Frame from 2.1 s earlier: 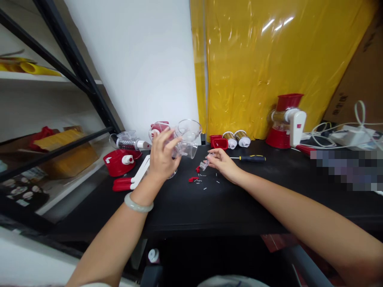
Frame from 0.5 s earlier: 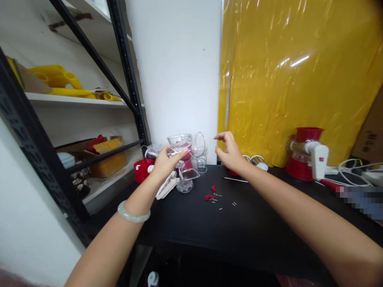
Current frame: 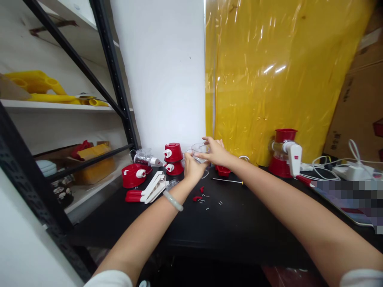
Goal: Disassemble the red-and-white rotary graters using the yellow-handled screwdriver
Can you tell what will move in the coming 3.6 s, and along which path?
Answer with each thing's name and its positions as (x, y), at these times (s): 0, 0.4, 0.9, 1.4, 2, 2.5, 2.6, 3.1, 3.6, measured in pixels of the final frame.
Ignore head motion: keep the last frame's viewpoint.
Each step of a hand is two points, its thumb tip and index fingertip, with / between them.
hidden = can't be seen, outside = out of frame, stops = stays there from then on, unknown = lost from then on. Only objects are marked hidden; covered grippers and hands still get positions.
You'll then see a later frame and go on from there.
red grater base: (279, 167) (279, 167) (279, 167) (279, 167) (279, 167) (279, 167) (279, 167) (281, 164) (280, 158)
clear plastic grater housing: (281, 147) (281, 147) (281, 147) (281, 147) (281, 147) (281, 147) (281, 147) (283, 145) (284, 134)
red food pusher: (286, 135) (286, 135) (286, 135) (286, 135) (286, 135) (280, 133) (281, 132) (288, 131) (284, 117)
white crank handle with red grip: (295, 160) (295, 160) (295, 160) (295, 160) (295, 160) (295, 160) (295, 160) (294, 157) (297, 151)
metal grating drum: (279, 147) (279, 147) (279, 147) (279, 147) (279, 147) (279, 147) (279, 147) (283, 146) (282, 135)
left hand: (209, 160)/(194, 154) (202, 168)/(185, 157) (192, 164)/(187, 149) (192, 156)/(192, 152) (189, 152)/(188, 147) (184, 154)/(186, 152) (183, 154)/(185, 152) (181, 155)/(184, 154) (191, 164)/(193, 160)
right hand: (196, 155)/(201, 139) (203, 159)/(200, 142) (202, 159)/(199, 145) (200, 158)/(197, 145) (232, 123)/(232, 117) (276, 139)/(282, 131) (276, 138)/(283, 131) (281, 134)/(290, 128) (275, 123)/(289, 115)

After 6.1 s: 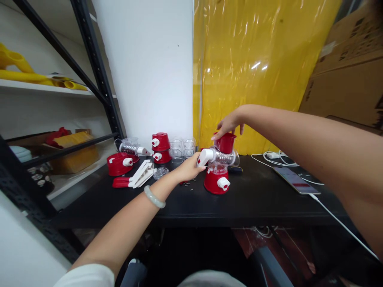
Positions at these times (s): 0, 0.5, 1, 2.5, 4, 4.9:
clear plastic grater housing: (223, 156) (223, 155) (222, 154) (213, 146) (215, 142) (220, 153)
red food pusher: (224, 142) (223, 139) (198, 127) (203, 139) (205, 143) (205, 143)
white crank handle with red grip: (203, 158) (207, 156) (199, 167) (199, 167) (199, 167) (203, 156)
metal grating drum: (224, 158) (224, 156) (224, 157) (216, 147) (218, 145) (221, 156)
left hand: (205, 168)/(205, 156) (219, 163)/(207, 141) (197, 132)/(186, 116) (207, 141)/(204, 137) (209, 129)/(207, 128) (208, 158)/(206, 153)
right hand: (210, 142)/(217, 136) (223, 144)/(216, 132) (189, 126)/(193, 117) (211, 145)/(205, 137) (211, 144)/(211, 137) (227, 160)/(226, 157)

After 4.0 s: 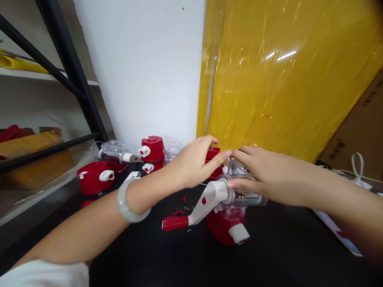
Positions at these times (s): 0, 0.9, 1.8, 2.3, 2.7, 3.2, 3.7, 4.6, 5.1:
clear plastic grater housing: (241, 189) (243, 196) (234, 199) (235, 198) (234, 195) (234, 195) (234, 195) (232, 192) (232, 192)
white crank handle with red grip: (203, 203) (211, 187) (202, 187) (202, 186) (201, 186) (201, 185) (201, 186) (200, 186) (199, 183)
metal grating drum: (245, 196) (247, 209) (237, 217) (238, 216) (238, 215) (238, 215) (239, 217) (236, 219) (236, 222)
left hand: (227, 154)/(221, 146) (220, 201)/(216, 187) (210, 194)/(209, 184) (210, 193)/(209, 184) (210, 194)/(209, 185) (210, 195)/(209, 186) (210, 193)/(209, 185) (209, 192)/(209, 184) (206, 190)/(206, 184)
right hand: (229, 183)/(227, 163) (252, 207)/(247, 194) (239, 219)/(231, 201) (239, 218)/(232, 200) (238, 217)/(232, 201) (238, 218)/(232, 203) (238, 218)/(233, 203) (238, 215)/(233, 202) (238, 218)/(231, 201)

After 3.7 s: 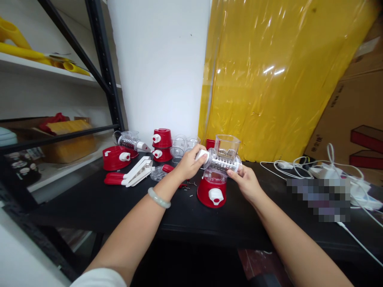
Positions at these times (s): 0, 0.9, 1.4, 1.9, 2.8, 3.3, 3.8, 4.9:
red grater base: (212, 193) (212, 193) (212, 193) (223, 189) (218, 190) stops
clear plastic grater housing: (224, 157) (223, 158) (223, 157) (243, 158) (230, 158) (230, 158) (230, 158) (230, 162)
white crank handle with red grip: (200, 157) (199, 158) (198, 156) (185, 161) (156, 172) (156, 174) (158, 176) (171, 184)
metal grating drum: (224, 161) (224, 163) (223, 162) (243, 162) (265, 164) hidden hidden hidden
right hand: (226, 171)/(224, 166) (227, 171)/(224, 166) (226, 171)/(222, 165) (240, 168)/(237, 164) (268, 148)/(268, 157) unknown

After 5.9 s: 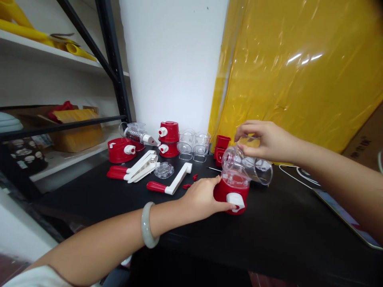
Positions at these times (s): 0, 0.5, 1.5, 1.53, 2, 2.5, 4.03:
red grater base: (231, 195) (233, 193) (155, 108) (155, 107) (164, 109) (168, 113) (168, 113)
clear plastic grater housing: (245, 163) (247, 148) (244, 186) (241, 186) (232, 172) (231, 170) hidden
left hand: (239, 210)/(225, 183) (239, 210)/(221, 175) (155, 112)/(146, 95) (155, 110)/(148, 95) (160, 109)/(166, 100) (159, 113)/(170, 104) (162, 102)/(155, 92)
right hand: (240, 146)/(237, 145) (252, 131)/(242, 119) (245, 176)/(230, 163) (243, 177)/(228, 163) (240, 177)/(224, 162) (228, 166)/(219, 155) unknown

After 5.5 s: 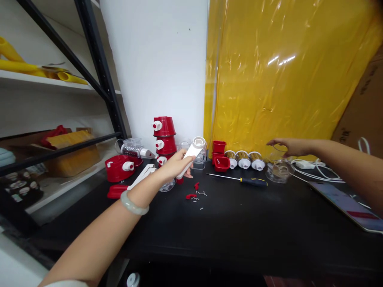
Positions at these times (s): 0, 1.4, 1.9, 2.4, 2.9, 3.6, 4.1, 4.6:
clear plastic grater housing: (278, 165) (268, 155) stops
yellow-and-black screwdriver: (251, 181) (251, 173) (249, 172) (247, 173) (247, 172) (246, 172) (247, 169) hidden
left hand: (196, 157)/(191, 157) (189, 163)/(188, 155) (190, 165)/(190, 159) (192, 167)/(190, 159) (193, 168)/(191, 160) (192, 168)/(191, 160) (192, 169)/(190, 159) (189, 166)/(186, 157)
right hand: (281, 149)/(268, 147) (251, 176)/(247, 169) (249, 177)/(245, 170) (248, 177)/(243, 171) (250, 171)/(250, 166) (252, 166)/(255, 170) (260, 156)/(254, 170) unknown

